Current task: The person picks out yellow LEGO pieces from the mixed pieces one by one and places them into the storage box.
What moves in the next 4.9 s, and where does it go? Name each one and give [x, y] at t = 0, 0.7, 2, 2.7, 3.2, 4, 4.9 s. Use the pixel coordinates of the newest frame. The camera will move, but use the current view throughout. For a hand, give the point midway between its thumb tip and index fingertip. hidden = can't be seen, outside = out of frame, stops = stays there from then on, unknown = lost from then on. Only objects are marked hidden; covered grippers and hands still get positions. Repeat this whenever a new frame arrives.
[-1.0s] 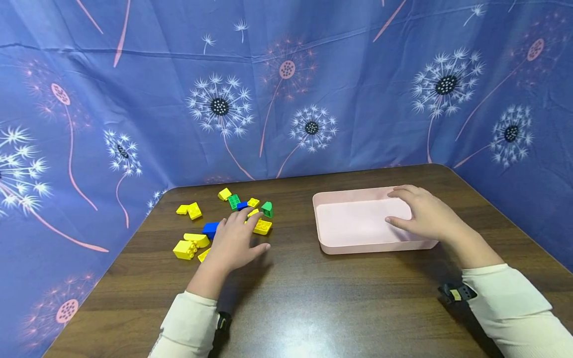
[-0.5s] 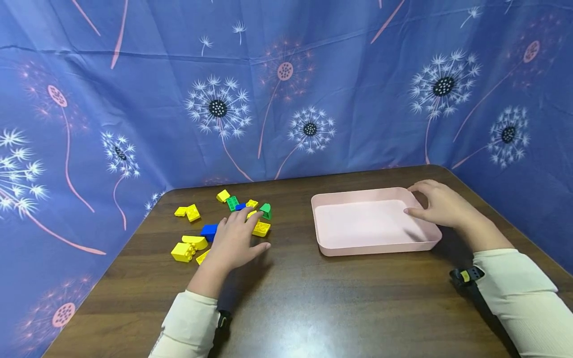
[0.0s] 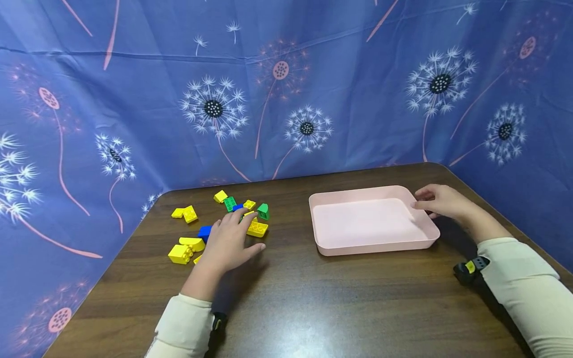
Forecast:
chunky yellow LEGO brick: [180, 255] [180, 255] hidden [181, 253] [181, 253] [179, 248] [230, 227]
left hand: [264, 232] [260, 232] [218, 236] [182, 247] [182, 255] [181, 252] [235, 228]
right hand: [421, 200] [429, 212] stops

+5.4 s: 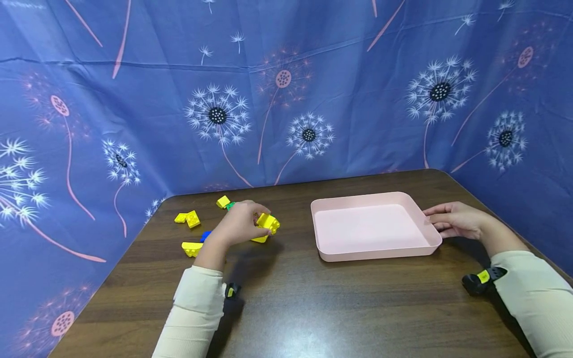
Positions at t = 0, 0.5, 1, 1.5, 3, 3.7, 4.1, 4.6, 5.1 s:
chunky yellow LEGO brick: [268, 224] [302, 217] [332, 219] [349, 214] [354, 220] stops
left hand: [275, 224] [310, 220] [340, 221] [357, 215] [357, 210] [294, 220] [273, 234] [268, 239] [265, 239]

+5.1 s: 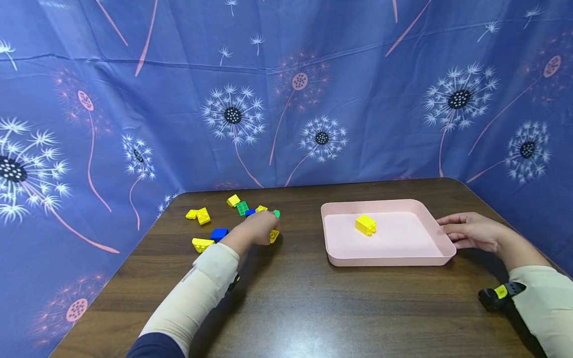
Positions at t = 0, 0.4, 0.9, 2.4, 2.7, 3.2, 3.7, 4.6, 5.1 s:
rectangular yellow LEGO brick: [273, 236] [273, 237] [272, 239] [326, 220] [338, 215] [351, 210] [349, 216] [343, 222] [342, 221]
left hand: [275, 240] [275, 242] [277, 244] [339, 223] [352, 218] [364, 213] [364, 216] [353, 219] [349, 213]

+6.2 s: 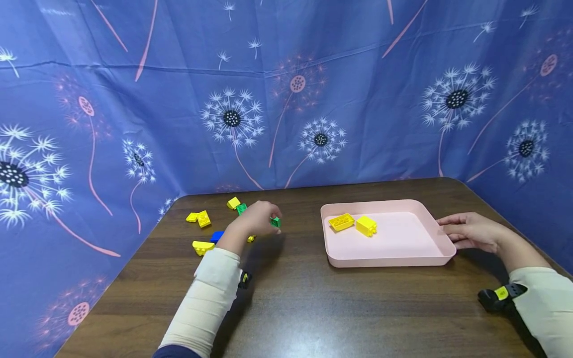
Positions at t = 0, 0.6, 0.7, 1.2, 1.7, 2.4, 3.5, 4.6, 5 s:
small sloped yellow LEGO brick: [263, 226] [263, 226] [263, 226] [263, 228] [263, 228] [268, 215] [321, 205] [368, 231] [375, 242]
left hand: [285, 227] [272, 222] [272, 221] [272, 224] [272, 230] [276, 218] [333, 211] [386, 232] [386, 241]

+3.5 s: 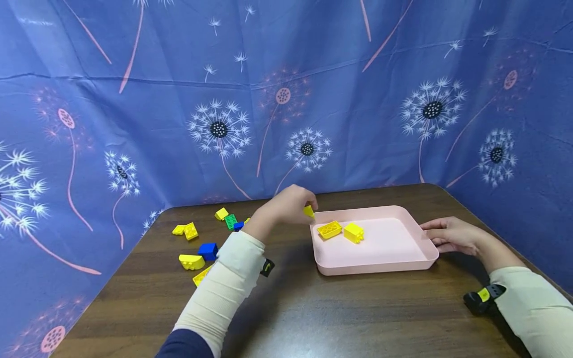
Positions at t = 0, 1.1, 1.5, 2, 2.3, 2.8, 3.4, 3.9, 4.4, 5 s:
small sloped yellow LEGO brick: [309, 212] [355, 236] [363, 247] stops
left hand: [321, 217] [373, 237] [373, 246] [378, 253] [377, 251] [353, 243] [288, 242] [252, 257] [227, 273] [222, 282]

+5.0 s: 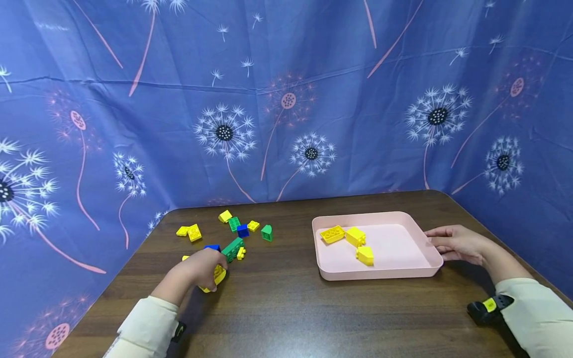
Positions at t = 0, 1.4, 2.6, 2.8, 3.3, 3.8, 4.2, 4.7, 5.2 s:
long rounded yellow LEGO brick: [213, 278] [265, 261] [327, 238] [331, 237] [333, 247] [330, 253] stops
left hand: [224, 284] [273, 268] [345, 241] [349, 240] [350, 252] [345, 258] [346, 254] [328, 230] [278, 218]

